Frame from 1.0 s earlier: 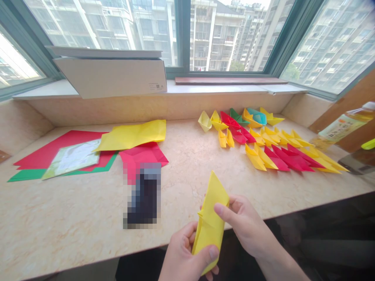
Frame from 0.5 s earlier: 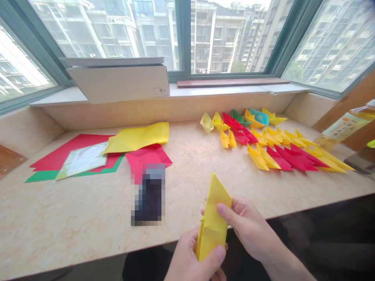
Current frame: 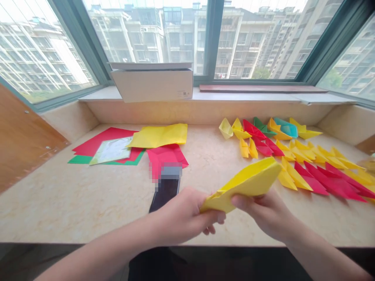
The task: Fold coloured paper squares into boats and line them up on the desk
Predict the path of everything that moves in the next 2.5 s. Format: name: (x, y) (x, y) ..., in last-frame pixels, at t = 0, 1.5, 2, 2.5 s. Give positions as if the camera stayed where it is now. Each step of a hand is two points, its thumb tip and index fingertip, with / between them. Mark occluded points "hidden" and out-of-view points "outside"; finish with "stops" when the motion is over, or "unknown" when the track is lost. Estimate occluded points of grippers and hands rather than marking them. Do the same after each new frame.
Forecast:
yellow paper boat: (243, 186) hidden hidden (238, 168)
left hand: (224, 213)/(223, 226) (164, 171)/(171, 163) (161, 166)/(167, 162) (179, 179)/(171, 157)

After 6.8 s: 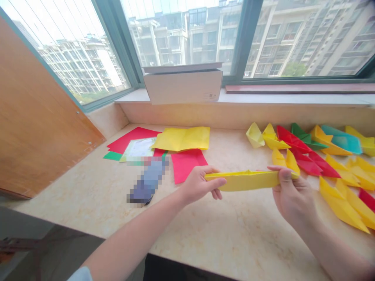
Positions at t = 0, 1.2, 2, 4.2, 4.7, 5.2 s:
yellow paper boat: (249, 180) (226, 169) (242, 196) (257, 193) (247, 192) (245, 201)
left hand: (226, 182)/(224, 182) (234, 170)/(230, 162) (251, 189)/(249, 176) (258, 207)/(254, 175) (246, 192)/(255, 176) (239, 196)/(252, 179)
right hand: (281, 170)/(269, 168) (242, 193)/(232, 184) (250, 189)/(238, 172) unknown

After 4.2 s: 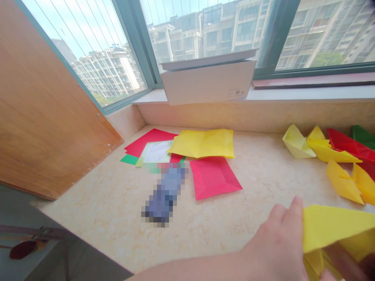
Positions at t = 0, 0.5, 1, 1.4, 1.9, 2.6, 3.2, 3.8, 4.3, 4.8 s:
yellow paper boat: (335, 238) (323, 237) (310, 246) (289, 235) (307, 217) (295, 175) (268, 169) (280, 177) (301, 173) (323, 182)
left hand: (345, 266)/(321, 205) (322, 239)/(332, 211) (300, 237)/(323, 212) (292, 222)/(305, 200) (312, 219)/(309, 197) (308, 196)/(297, 189) (286, 191)/(283, 184) (306, 214)/(305, 208) (301, 213)/(306, 214) (281, 195)/(286, 183)

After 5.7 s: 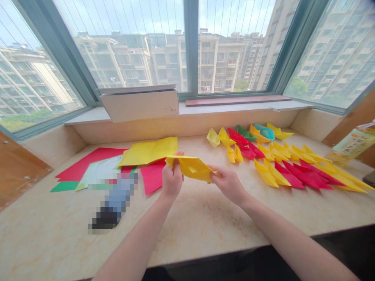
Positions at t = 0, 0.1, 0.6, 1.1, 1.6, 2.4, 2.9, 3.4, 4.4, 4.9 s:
yellow paper boat: (191, 167) (192, 168) (202, 167) (209, 178) (215, 193) (206, 178) (203, 180) (204, 179) (223, 199) (240, 198)
right hand: (211, 175)/(204, 167) (210, 176)/(202, 169) (207, 176)/(204, 174) (211, 173)/(214, 182) (217, 166)/(222, 178) (213, 167)/(207, 166) (210, 172)/(202, 174) (212, 171)/(203, 175) (211, 166)/(212, 176) (218, 161)/(215, 165)

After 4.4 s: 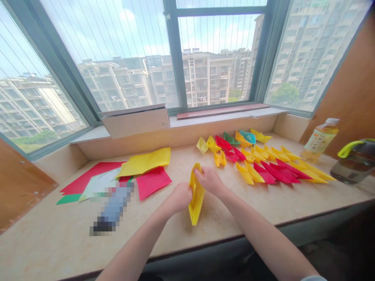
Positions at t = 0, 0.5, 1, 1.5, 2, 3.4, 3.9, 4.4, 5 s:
yellow paper boat: (196, 194) (207, 191) (191, 157) (198, 154) (192, 150) (197, 143) stops
left hand: (194, 188)/(198, 194) (196, 186)/(197, 193) (186, 157)/(182, 155) (190, 168)/(187, 165) (186, 159)/(183, 160) (207, 154)/(206, 152) unknown
right hand: (196, 171)/(198, 180) (202, 166)/(200, 170) (204, 167)/(200, 166) (198, 174)/(198, 181) (199, 173)/(200, 180) stops

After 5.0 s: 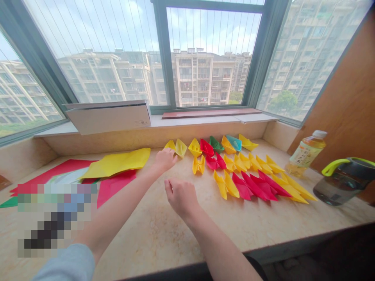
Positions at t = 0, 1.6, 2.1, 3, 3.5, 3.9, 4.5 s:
yellow paper boat: (169, 147) (157, 152) stops
creased red paper square: (115, 187) (118, 190) (136, 188) (139, 176) (135, 175) (139, 179) (134, 181)
left hand: (177, 157)/(174, 155) (128, 192)/(133, 194) (143, 178)/(155, 176) (146, 184)/(153, 180) (148, 187)/(150, 172) (147, 187)/(150, 174) (144, 187)/(139, 168)
right hand: (167, 182)/(169, 191) (173, 179)/(173, 186) (167, 178)/(168, 173) (167, 175)/(170, 173) (166, 182)/(164, 176) (170, 181)/(164, 176) (163, 179)/(169, 166)

